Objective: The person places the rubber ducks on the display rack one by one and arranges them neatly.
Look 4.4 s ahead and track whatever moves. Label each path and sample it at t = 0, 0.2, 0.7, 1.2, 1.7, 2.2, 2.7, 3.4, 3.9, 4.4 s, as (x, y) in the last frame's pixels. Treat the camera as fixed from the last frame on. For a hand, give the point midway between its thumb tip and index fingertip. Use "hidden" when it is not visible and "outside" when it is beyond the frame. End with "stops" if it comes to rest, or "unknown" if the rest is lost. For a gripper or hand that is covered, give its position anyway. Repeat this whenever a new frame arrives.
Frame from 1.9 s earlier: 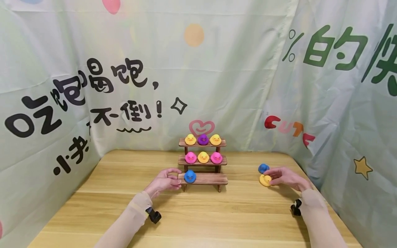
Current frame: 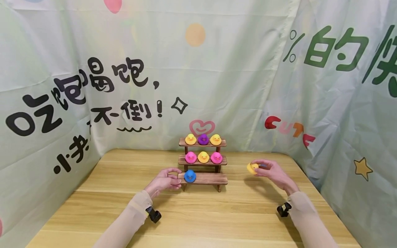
yellow rubber duck: (253, 169) (249, 168) (244, 168) (236, 168) (226, 171) (220, 175) (212, 177) (205, 176) stops
right hand: (257, 168) (254, 168) (248, 168) (240, 166) (230, 170) (223, 173) (215, 175) (208, 174) stops

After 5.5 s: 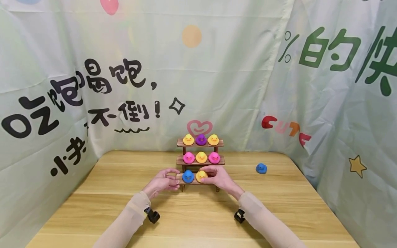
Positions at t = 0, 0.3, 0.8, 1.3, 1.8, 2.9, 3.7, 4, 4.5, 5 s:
right hand: (204, 176) (205, 174) (213, 171) (222, 169) (233, 167) (256, 161) (263, 165) stops

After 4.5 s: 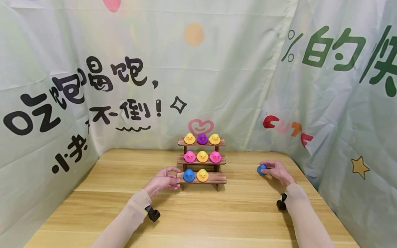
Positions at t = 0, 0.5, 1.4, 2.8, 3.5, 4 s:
blue rubber duck: (262, 169) (262, 169) (247, 168) (223, 170) (216, 175) (216, 175)
right hand: (265, 167) (264, 166) (249, 167) (225, 170) (219, 175) (218, 175)

